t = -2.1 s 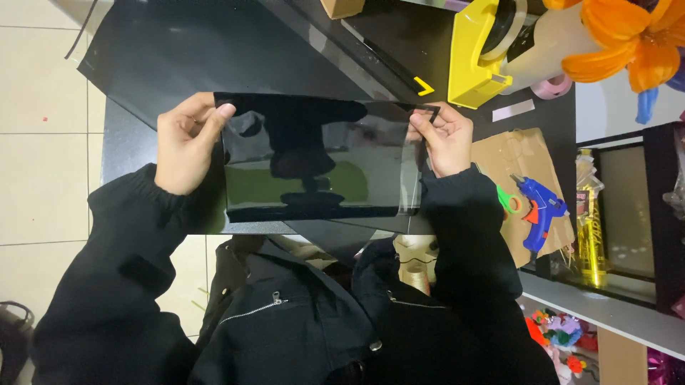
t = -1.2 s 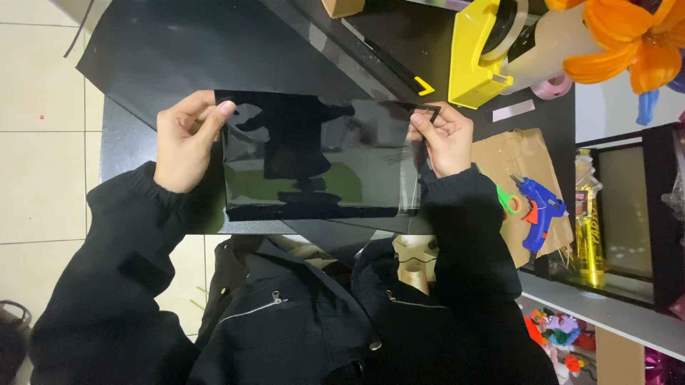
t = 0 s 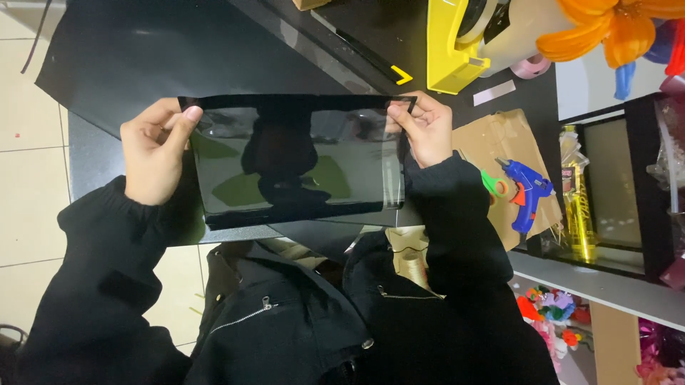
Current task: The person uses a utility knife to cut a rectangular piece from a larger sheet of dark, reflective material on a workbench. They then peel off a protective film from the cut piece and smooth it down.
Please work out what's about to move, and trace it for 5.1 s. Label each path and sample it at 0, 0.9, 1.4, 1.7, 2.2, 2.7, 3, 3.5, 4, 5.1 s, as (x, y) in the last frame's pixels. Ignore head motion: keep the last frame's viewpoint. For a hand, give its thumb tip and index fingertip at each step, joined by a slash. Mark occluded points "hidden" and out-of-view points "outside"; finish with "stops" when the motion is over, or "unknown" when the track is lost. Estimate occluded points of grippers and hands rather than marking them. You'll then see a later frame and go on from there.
folded dark glossy plastic sheet: (302, 159) (301, 159) (300, 159) (300, 161) (293, 117) (281, 139) (281, 145) stops
left hand: (195, 108)/(200, 115) (193, 111)/(202, 109) (194, 112)/(202, 111) (195, 112)/(203, 111) (132, 83)/(143, 95) (181, 188)/(199, 187) (186, 197)/(204, 198) (223, 179)/(225, 165) (239, 172)/(232, 146) (236, 175)/(249, 107)
right hand: (391, 105)/(390, 98) (388, 105)/(391, 100) (388, 104)/(390, 100) (389, 105)/(391, 100) (442, 95)/(449, 92) (377, 185)/(367, 194) (372, 191)/(363, 201) (359, 185)/(342, 169) (344, 174)/(333, 162) (342, 177)/(326, 119)

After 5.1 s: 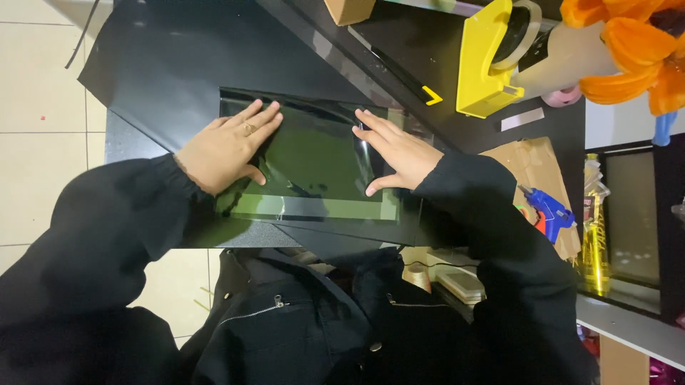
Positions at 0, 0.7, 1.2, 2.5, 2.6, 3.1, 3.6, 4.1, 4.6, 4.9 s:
folded dark glossy plastic sheet: (310, 157) (310, 157) (304, 161) (313, 165) (312, 170) (293, 200) (291, 197) (326, 199) (335, 193) (326, 187)
left hand: (261, 183)/(281, 118) (263, 182)/(264, 107) (259, 185)/(260, 106) (323, 99)/(325, 103) (324, 103)/(326, 107) (315, 143)/(315, 142) (299, 137)/(302, 138) (275, 146)/(278, 143) (238, 147)/(243, 142) (225, 133)/(232, 133)
right hand: (365, 194)/(355, 135) (364, 193)/(355, 124) (367, 194)/(353, 124) (331, 108)/(336, 107) (330, 110)/(336, 114) (369, 144)/(369, 145) (380, 137)/(370, 118) (391, 127)/(394, 132) (406, 129)/(406, 130) (405, 126)/(403, 126)

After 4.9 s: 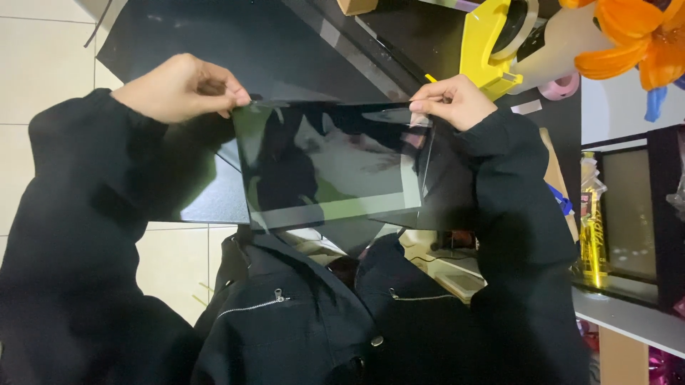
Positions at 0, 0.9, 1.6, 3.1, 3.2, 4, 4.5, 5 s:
folded dark glossy plastic sheet: (334, 163) (316, 45) (302, 163) (322, 104) (323, 103) (333, 144) (325, 163) (342, 176)
left hand: (240, 104)/(246, 106) (142, 46)/(166, 28) (294, 223)/(302, 198) (257, 61)/(265, 38) (259, 60)/(267, 39) (358, 78)/(312, 106) (352, 112)/(304, 129) (260, 172)/(204, 177)
right hand: (411, 105)/(408, 107) (488, 73)/(476, 72) (387, 213)/(381, 209) (414, 86)/(433, 82) (416, 84)/(433, 81) (366, 55)/(373, 49) (376, 76)/(384, 80) (442, 101)/(443, 105)

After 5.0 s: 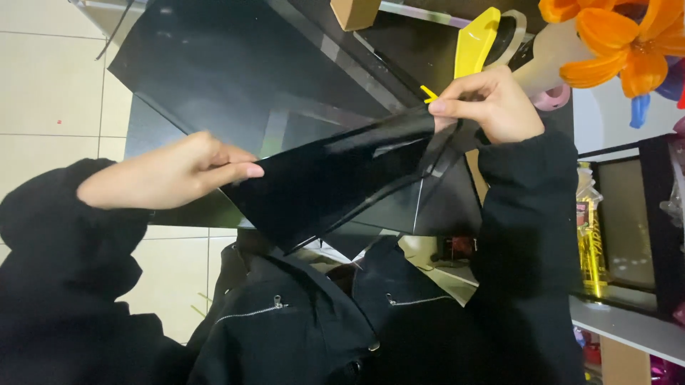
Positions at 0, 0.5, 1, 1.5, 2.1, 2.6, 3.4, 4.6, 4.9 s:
folded dark glossy plastic sheet: (337, 176) (329, 155) (317, 97) (280, 141) (286, 147) stops
left hand: (259, 172)/(205, 176) (224, 116)/(231, 122) (179, 51)/(178, 55) (250, 15)/(243, 15) (288, 27)/(289, 31) (316, 109)/(335, 98) (314, 127)/(333, 116) (288, 60)/(297, 40) (287, 65)/(297, 41)
right hand: (433, 105)/(434, 109) (436, 95)/(429, 102) (467, 90)/(466, 84) (393, 175)/(390, 172) (373, 191)/(371, 199) (370, 195)/(371, 195) (366, 166)/(369, 143) (340, 200)/(352, 162) (359, 221)/(363, 186)

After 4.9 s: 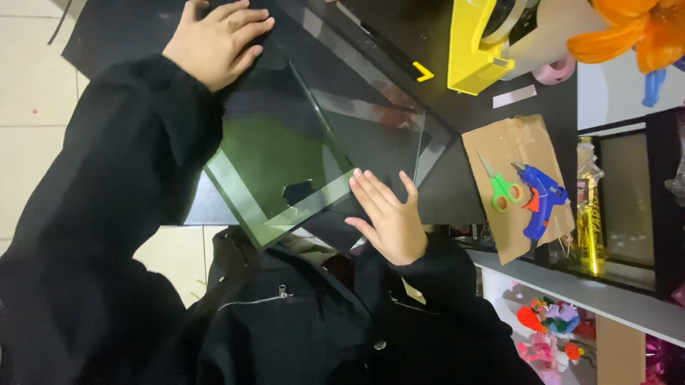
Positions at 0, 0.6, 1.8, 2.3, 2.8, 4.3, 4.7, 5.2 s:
left hand: (261, 46)/(270, 17) (319, 158)/(335, 120) (317, 150)/(318, 113) (289, 83)/(284, 45) (278, 69)/(275, 35) stops
right hand: (347, 216)/(349, 180) (344, 219)/(347, 182) (346, 222)/(349, 184) (345, 219)/(351, 179) (355, 214)/(350, 172) (346, 170)/(342, 146) (363, 196)/(358, 174) (374, 201)/(376, 185)

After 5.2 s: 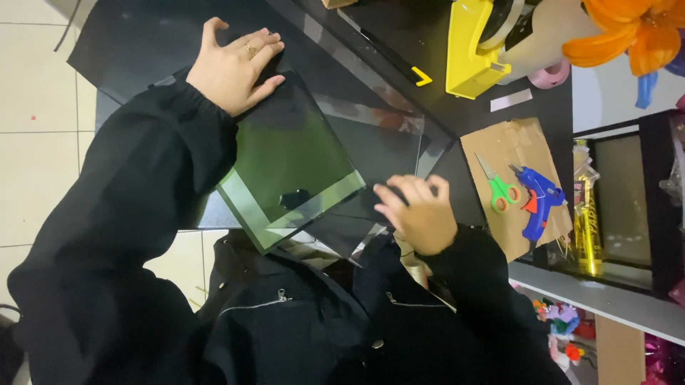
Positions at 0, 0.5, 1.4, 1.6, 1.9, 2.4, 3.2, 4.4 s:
right hand: (377, 203)/(379, 187) (317, 205)/(308, 163) (318, 228)/(309, 170) (317, 227)/(309, 170) (317, 228)/(309, 170) (316, 226)/(309, 169) (317, 222)/(321, 156) (283, 55)/(299, 58)

